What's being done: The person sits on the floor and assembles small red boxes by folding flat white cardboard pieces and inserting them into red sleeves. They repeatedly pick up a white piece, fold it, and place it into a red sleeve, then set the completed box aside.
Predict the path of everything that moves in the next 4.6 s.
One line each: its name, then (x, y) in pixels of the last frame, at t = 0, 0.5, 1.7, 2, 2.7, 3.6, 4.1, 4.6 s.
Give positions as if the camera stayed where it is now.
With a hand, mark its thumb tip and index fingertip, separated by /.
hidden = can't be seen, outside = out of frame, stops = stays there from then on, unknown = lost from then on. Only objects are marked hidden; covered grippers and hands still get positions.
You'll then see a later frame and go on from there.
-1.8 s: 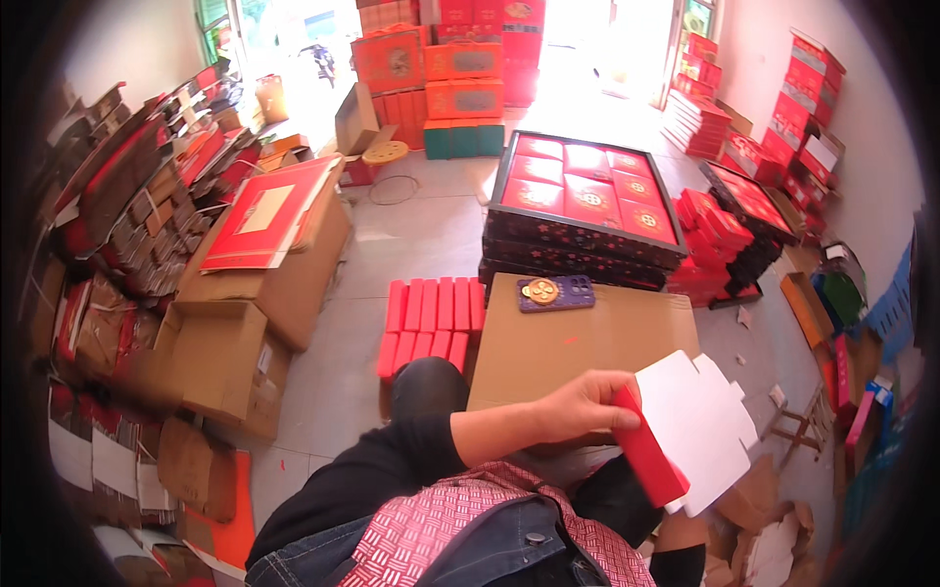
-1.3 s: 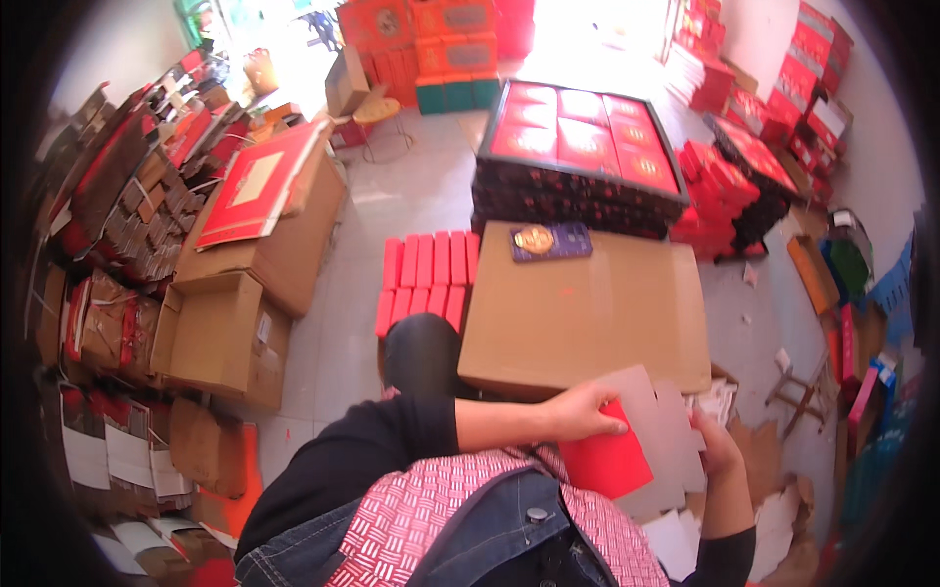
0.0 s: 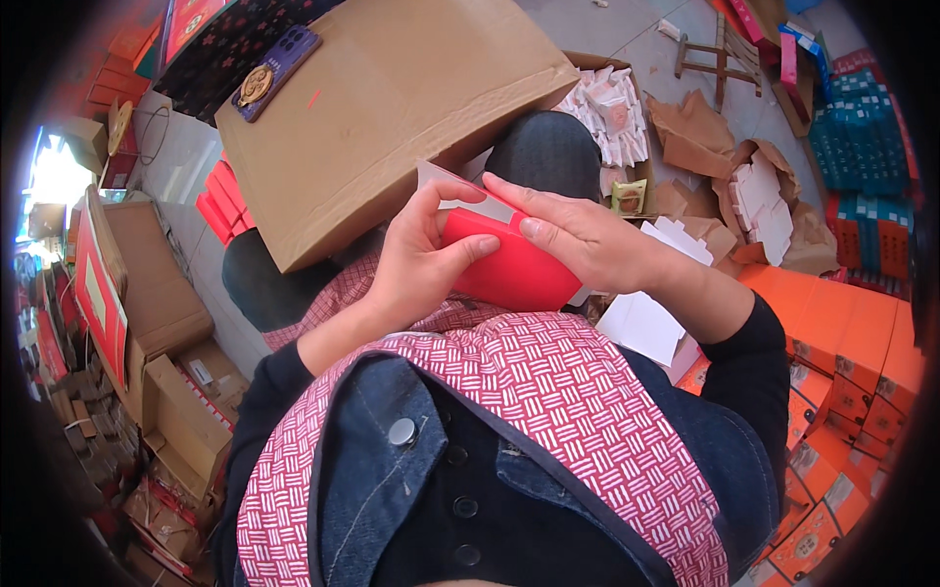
red folding box: (507, 257) (492, 263) (485, 264) (481, 267) (352, 183) (399, 232) (389, 244) (383, 248)
left hand: (492, 240)/(477, 196) (478, 241)/(480, 231) (468, 229)/(471, 223) (466, 231)/(466, 227) (308, 183)/(263, 136) (316, 179)/(334, 161) (313, 197)/(285, 154) (296, 199)/(297, 182)
right hand: (531, 218)/(499, 176) (520, 232)/(487, 194) (530, 269)/(487, 218) (523, 280)/(482, 216) (404, 121)/(397, 65) (380, 82)/(363, 101) (355, 162)/(321, 152) (403, 71)/(379, 74)

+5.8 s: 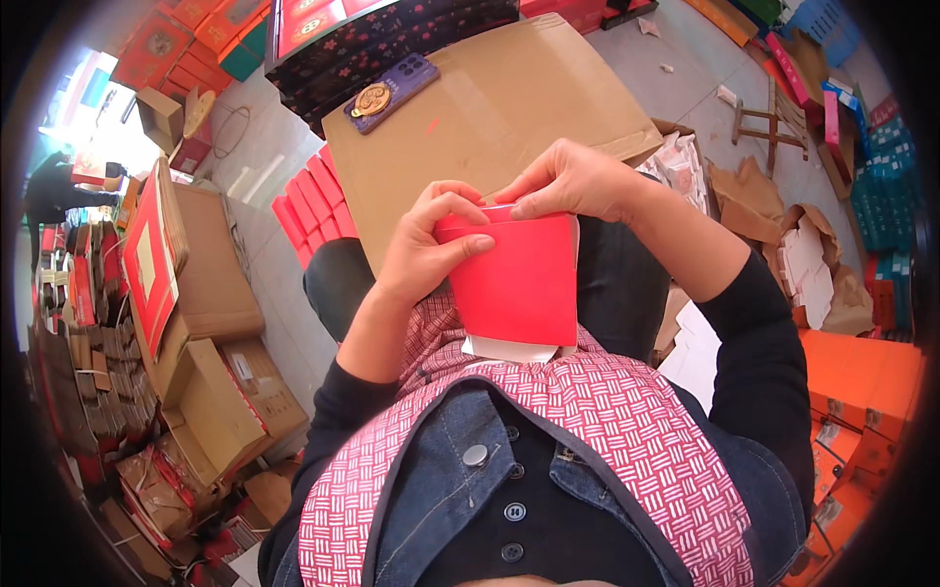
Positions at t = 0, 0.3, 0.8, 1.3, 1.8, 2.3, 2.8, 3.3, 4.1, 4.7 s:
red folding box: (514, 282) (514, 279) (515, 283) (512, 283) (508, 288) (506, 282) (487, 267) (496, 274) (468, 189) (417, 198)
left hand: (489, 239)/(481, 225) (484, 229)/(475, 228) (488, 229)/(480, 226) (466, 246)/(458, 222) (463, 241)/(460, 235) (466, 237)/(462, 236) (476, 232)/(465, 168) (488, 226)/(505, 172) (414, 149)/(415, 124) (371, 166)/(376, 153)
right hand: (514, 216)/(502, 202) (518, 200)/(507, 197) (525, 220)/(514, 204) (524, 228)/(515, 211) (525, 228)/(522, 209) (522, 215)/(517, 211) (501, 218)/(495, 175) (504, 209)/(490, 170) (686, 133)/(674, 127) (621, 204)/(646, 192)

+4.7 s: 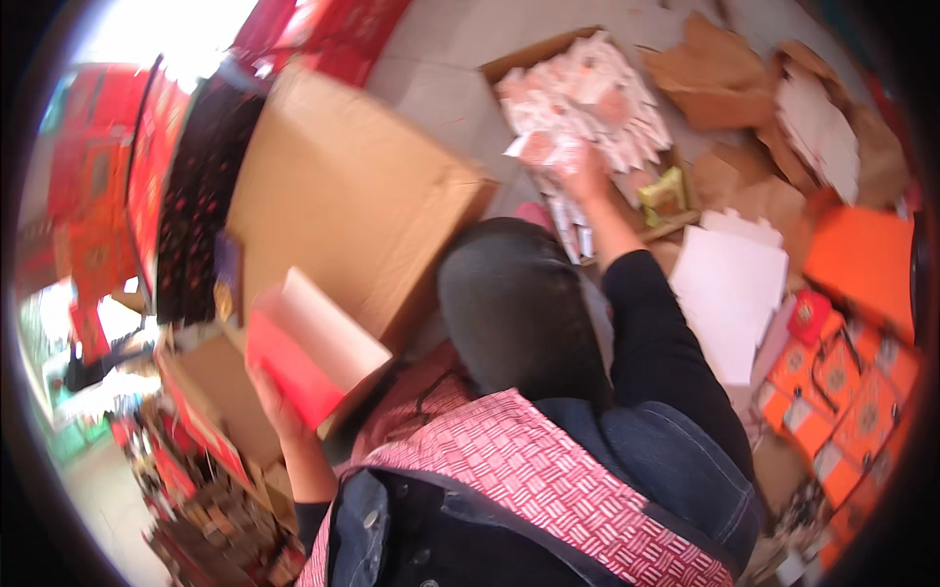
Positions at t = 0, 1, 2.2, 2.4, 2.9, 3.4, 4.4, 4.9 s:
red folding box: (311, 352) (271, 342) (410, 439) (407, 445) (396, 466) (399, 465) (412, 456) (420, 455)
white wrapped pastry packet: (540, 150) (254, 303) hidden hidden hidden hidden hidden hidden
left hand: (256, 368)/(258, 339) (254, 375)/(249, 357) (344, 429)/(362, 408) (341, 428)/(359, 412) (341, 439)/(355, 420) (342, 444)/(333, 423) (365, 441)/(357, 428) (395, 441)/(371, 427)
right hand: (552, 168)/(577, 137) (206, 367)/(195, 300) (415, 396)/(406, 376) (418, 403)/(412, 391) (359, 437)/(360, 420) (376, 420)/(352, 418) (398, 405)/(389, 383) (404, 403)/(396, 384)

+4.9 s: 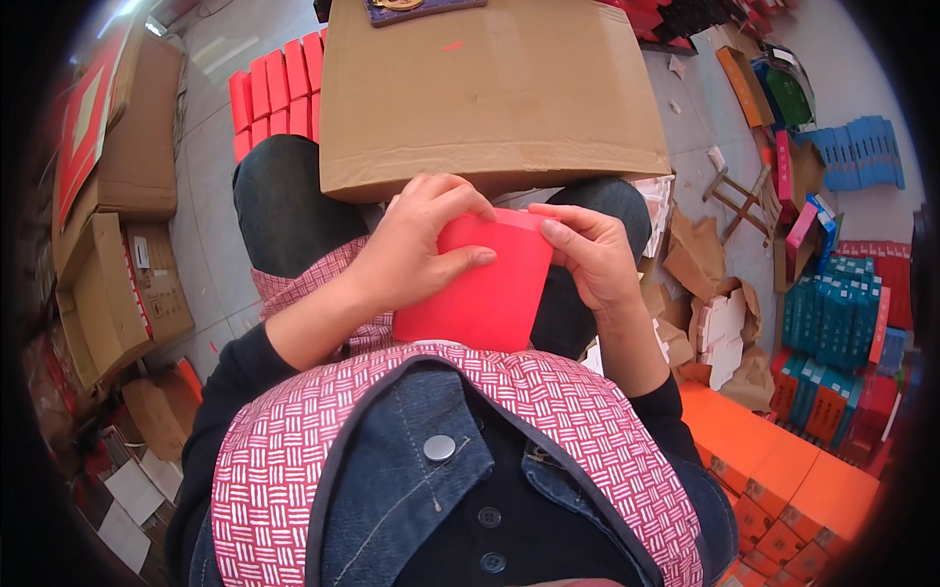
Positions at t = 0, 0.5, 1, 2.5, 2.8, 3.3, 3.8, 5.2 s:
red folding box: (482, 286) (474, 292) (470, 294) (466, 280) (466, 279) (452, 253) (222, 116) hidden
left hand: (481, 252)/(475, 218) (513, 227)/(503, 219) (513, 225)/(502, 219) (443, 242)/(436, 186) (444, 245)/(443, 199) (402, 170)/(422, 169) (213, 164)/(206, 151) (282, 98)/(281, 96)
right hand: (546, 223)/(530, 207) (544, 214)/(517, 207) (535, 241)/(532, 205) (533, 240)/(517, 223) (553, 252)/(531, 220) (508, 217)/(500, 189) (444, 142)/(452, 81) (634, 290)/(629, 296)

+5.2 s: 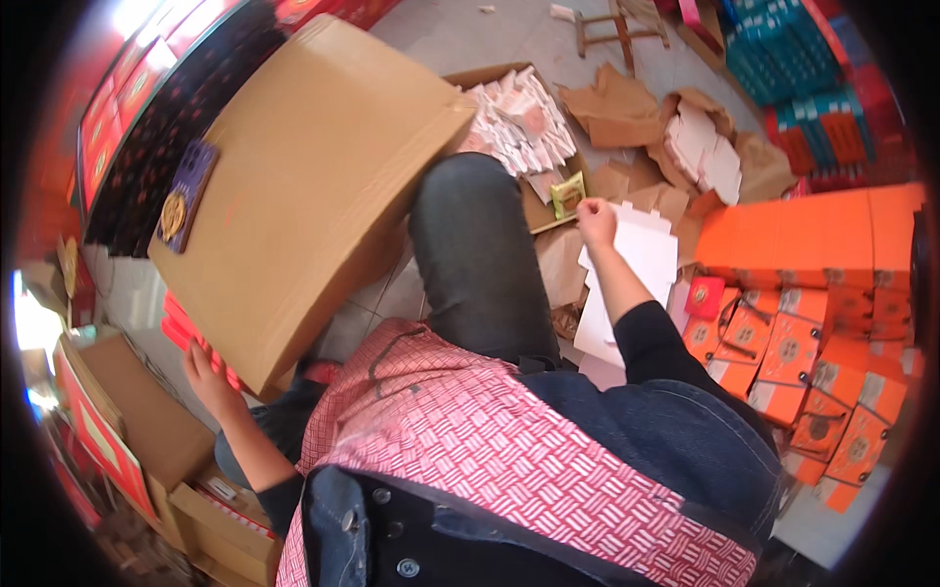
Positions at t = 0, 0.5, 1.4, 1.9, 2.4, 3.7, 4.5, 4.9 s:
stack of large white box blanks: (634, 276) (627, 274) (610, 281) (610, 269) (695, 271) (636, 228) stops
stack of small white box blanks: (702, 151) (702, 151) (702, 151) (702, 151) (702, 151) (702, 151) (677, 145) (637, 128)
crumpled brown paper sheet: (613, 107) (613, 107) (613, 107) (613, 107) (613, 107) (613, 107) (573, 87) (578, 66)
brown paper package of box blanks: (711, 156) (711, 156) (711, 156) (711, 156) (711, 156) (699, 156) (682, 153) (647, 141)
left hand: (195, 344)/(195, 336) (210, 363)/(214, 362) (206, 359)/(198, 350) (215, 368)/(203, 350) (223, 341)/(218, 337) (390, 219)/(397, 147) (390, 215)/(399, 145) (419, 218)/(432, 148)
right hand: (578, 201)/(579, 209) (572, 260)/(610, 256) (634, 336)/(627, 339) (630, 315)/(636, 310) (708, 323)/(713, 316) (655, 171)/(666, 167) (610, 147)/(611, 148) (570, 101)/(572, 99)

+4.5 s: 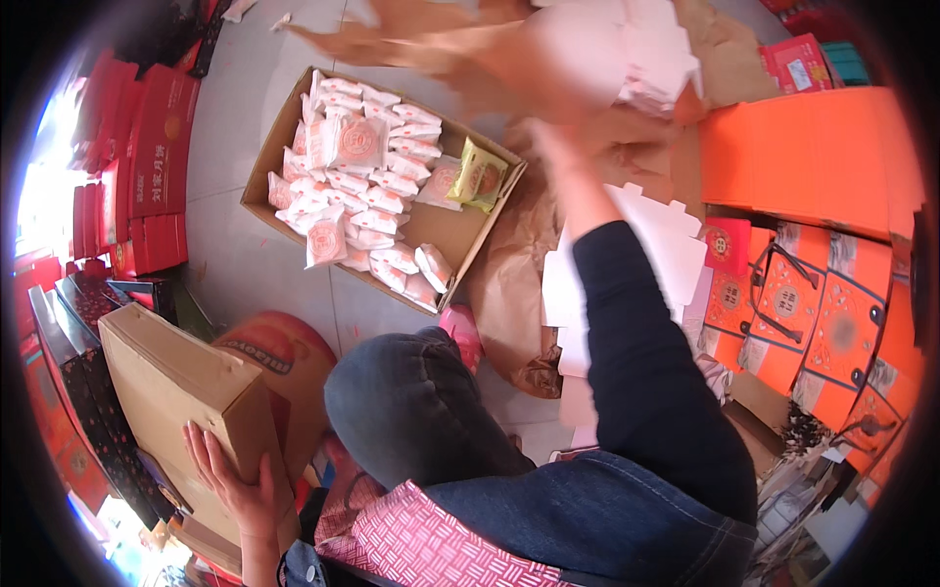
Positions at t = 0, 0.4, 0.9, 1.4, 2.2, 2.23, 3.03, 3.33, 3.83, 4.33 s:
stack of small white box blanks: (624, 51) (547, 56) (531, 62) (534, 59) (547, 47) (557, 42) hidden outside (277, 554) (211, 504)
crumpled brown paper sheet: (426, 44) (407, 13) stops
brown paper package of box blanks: (632, 81) (556, 90) stops
left hand: (255, 458)/(205, 430) (272, 457)/(220, 429) (279, 463)/(227, 433) (283, 464)/(227, 437) (285, 457)/(228, 427) (286, 459)/(230, 429) outside outside/(256, 584) (313, 540)/(288, 512) (281, 508)/(270, 486)
right hand: (522, 99)/(526, 96) (419, 79)/(425, 68) (594, 86)/(612, 79) (555, 69)/(577, 64) (585, 67)/(592, 59) (588, 65)/(596, 56) outside unknown

